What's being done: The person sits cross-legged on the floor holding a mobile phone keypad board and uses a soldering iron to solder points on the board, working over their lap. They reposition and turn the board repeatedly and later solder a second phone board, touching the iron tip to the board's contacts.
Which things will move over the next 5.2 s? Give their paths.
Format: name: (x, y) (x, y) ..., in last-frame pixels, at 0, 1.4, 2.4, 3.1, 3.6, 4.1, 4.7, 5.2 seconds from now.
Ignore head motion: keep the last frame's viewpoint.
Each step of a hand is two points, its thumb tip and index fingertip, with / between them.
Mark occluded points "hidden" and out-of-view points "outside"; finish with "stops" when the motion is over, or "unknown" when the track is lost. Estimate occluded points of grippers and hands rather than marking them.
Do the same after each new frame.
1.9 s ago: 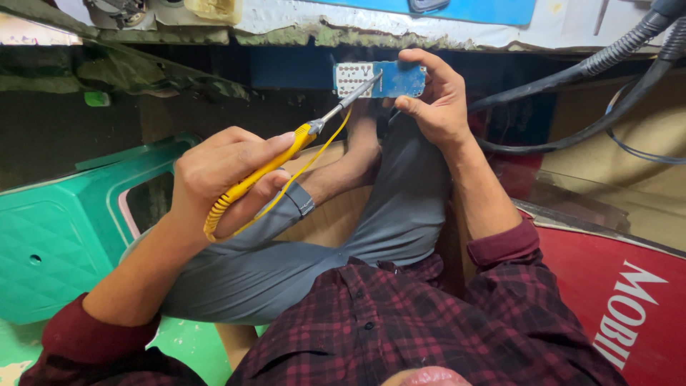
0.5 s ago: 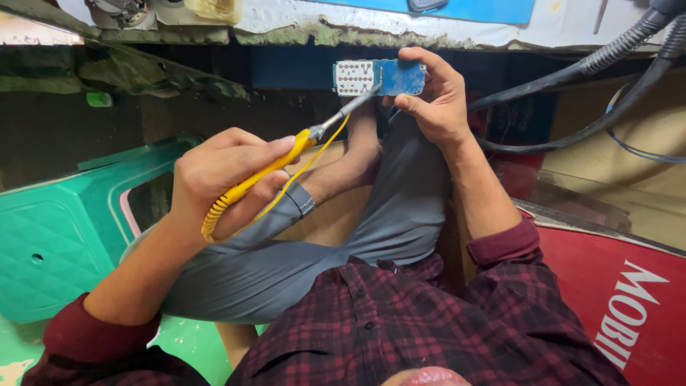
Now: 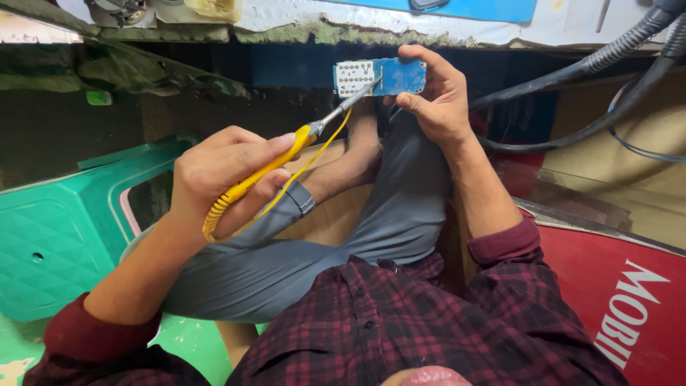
yellow soldering iron: (301, 136) (302, 138) (261, 97) (148, 63) (91, 47) (145, 41) (232, 127) (298, 167)
blue phone board with white keypad: (379, 77) (377, 80) (376, 80) (383, 75) (384, 73) (382, 74) (383, 62) (388, 49)
left hand: (282, 171)/(287, 137) (281, 169)/(285, 134) (262, 146)/(256, 111) (149, 107)/(139, 81) (94, 82)/(83, 61) (171, 84)/(155, 56) (256, 198)/(248, 158) (285, 210)/(294, 185)
right hand: (395, 99)/(400, 47) (399, 102)/(398, 53) (396, 101)/(396, 50) (398, 92)/(401, 39) (401, 91)/(403, 38) (397, 89)/(401, 35) (395, 85)/(407, 38) (394, 72)/(413, 22)

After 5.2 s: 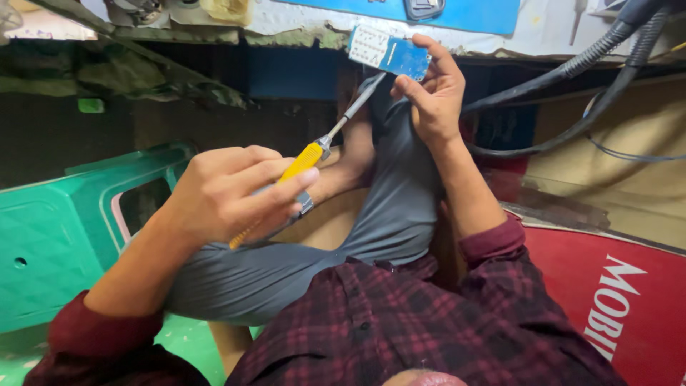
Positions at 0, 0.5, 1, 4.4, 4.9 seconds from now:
yellow soldering iron: (310, 157) (300, 128) (268, 99) (138, 96) (145, 117)
blue phone board with white keypad: (389, 54) (376, 76) (378, 78) outside outside
left hand: (296, 199)/(306, 173) (271, 155)/(281, 131) (249, 148)/(256, 116) (171, 167)/(149, 121) (185, 180)/(157, 142)
right hand: (395, 75)/(413, 30) (386, 99)/(395, 54) (394, 105)/(396, 62) unknown

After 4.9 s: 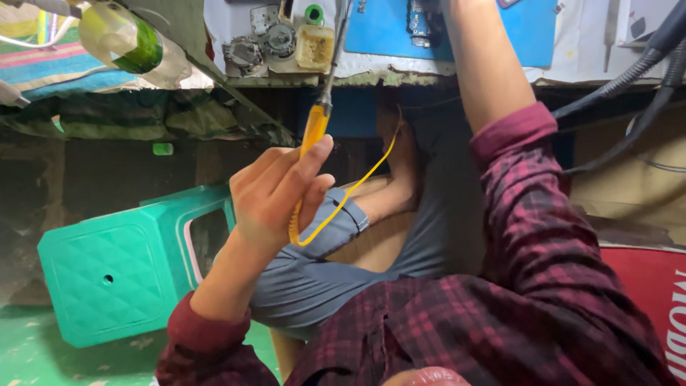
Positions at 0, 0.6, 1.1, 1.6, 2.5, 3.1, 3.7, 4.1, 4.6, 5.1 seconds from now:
yellow soldering iron: (317, 121) (304, 80) (393, 88) (379, 87) (402, 96) (432, 105) (425, 125) (438, 151) (433, 156) (429, 138)
phone board with LCD screen: hidden (402, 52) (428, 144) (423, 135) (434, 123) (428, 127) (434, 122) stops
left hand: (334, 170)/(326, 138) (346, 133)/(342, 106) (424, 135)/(415, 118) (412, 130)/(404, 114) (425, 141)/(430, 122) (447, 168)/(450, 134) (432, 201)/(431, 161) (444, 200)/(435, 170) (428, 187)/(430, 170) (441, 195)/(438, 162)

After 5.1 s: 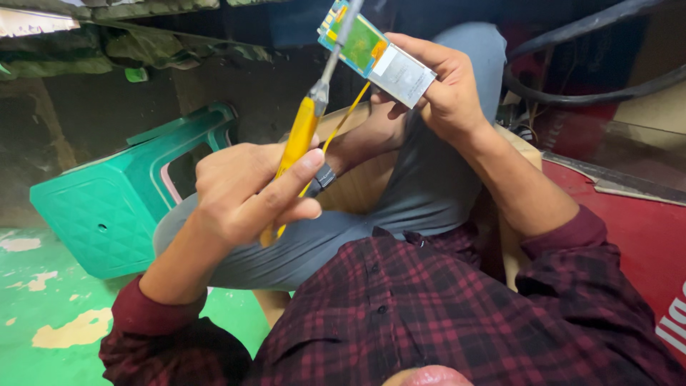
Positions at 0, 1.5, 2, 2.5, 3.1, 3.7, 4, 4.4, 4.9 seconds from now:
yellow soldering iron: (307, 118) (316, 86) (354, 130) (347, 155) (343, 152) (350, 157) (356, 151) (348, 153) (340, 140)
phone board with LCD screen: (376, 55) (374, 97) (384, 118) (379, 131) (375, 129) (376, 129) (377, 127) (375, 126) (374, 121)
left hand: (327, 201)/(320, 155) (353, 148)/(337, 130) (356, 166)/(366, 172) (353, 171)/(370, 180) (348, 166)/(366, 176) (351, 167)/(364, 177) (352, 167)/(367, 178) (351, 165)/(365, 175) (349, 154)/(363, 162)
right hand: (406, 74)/(387, 39) (416, 91)/(372, 62) (396, 120)/(372, 122) (384, 138)/(365, 144) (381, 137)/(363, 146) (380, 136)/(356, 139) (381, 137)/(355, 138) (379, 134)/(363, 143) (381, 127)/(364, 132)

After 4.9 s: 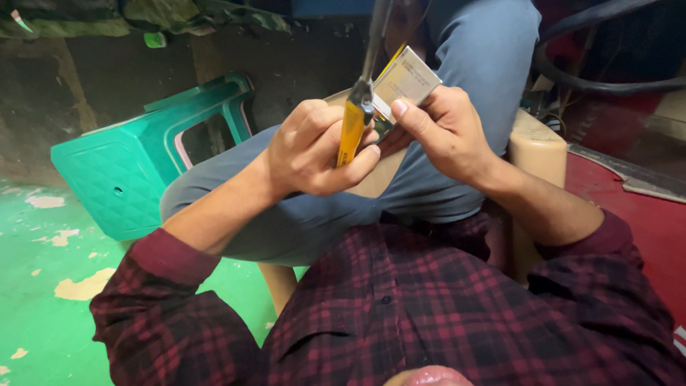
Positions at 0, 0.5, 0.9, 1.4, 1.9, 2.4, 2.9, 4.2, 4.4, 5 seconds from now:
yellow soldering iron: (354, 118) (357, 106) (366, 97) (358, 94) (343, 72) outside (188, 29) (223, 77) (224, 96) (245, 159)
phone board with LCD screen: (391, 99) (388, 109) (390, 105) (387, 93) (391, 69) (444, 14) (437, 17) (438, 18) (442, 14) (428, 16)
left hand: (362, 134)/(376, 144) (361, 138)/(375, 142) (369, 135)/(373, 134) (362, 134)/(372, 134) (348, 119)/(369, 117) (230, 103)/(192, 45) (220, 128)/(202, 48) (293, 155)/(249, 133) (286, 175)/(256, 159) (306, 225)/(260, 196)
right hand: (399, 106)/(380, 111) (386, 126)/(380, 117) (382, 122)/(374, 116) (388, 104)/(381, 116) (412, 73)/(389, 75) (470, 18)/outside (461, 24)/(433, 8) (464, 17)/outside (470, 9)/outside (448, 13)/outside

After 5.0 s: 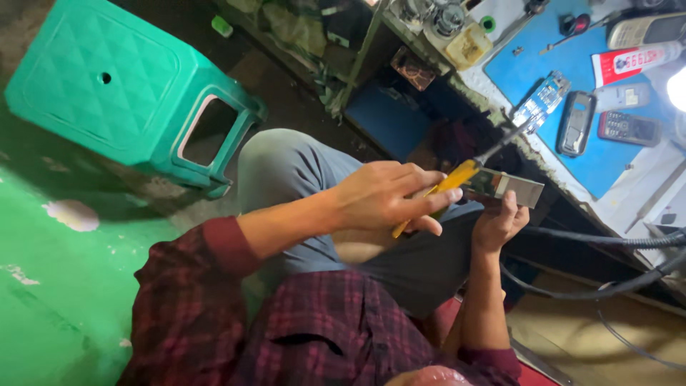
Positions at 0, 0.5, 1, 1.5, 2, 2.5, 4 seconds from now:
yellow soldering iron: (461, 175) (447, 182) (449, 196) (458, 189) (443, 203) (438, 209) (433, 187)
phone board with LCD screen: (501, 186) (491, 191) (480, 194) (486, 189) (472, 195) (475, 193) (447, 217)
left hand: (438, 234)/(457, 198) (425, 226)/(438, 208) (424, 228)/(450, 214) (436, 234)/(461, 207) (421, 238)/(441, 212) (418, 219)/(431, 210) (444, 244)/(445, 213)
right hand: (515, 191)/(505, 176) (508, 195)/(496, 180) (497, 199)/(483, 185) (503, 194)/(492, 179) (490, 198)/(468, 196) (492, 201)/(472, 188) (447, 228)/(431, 222)

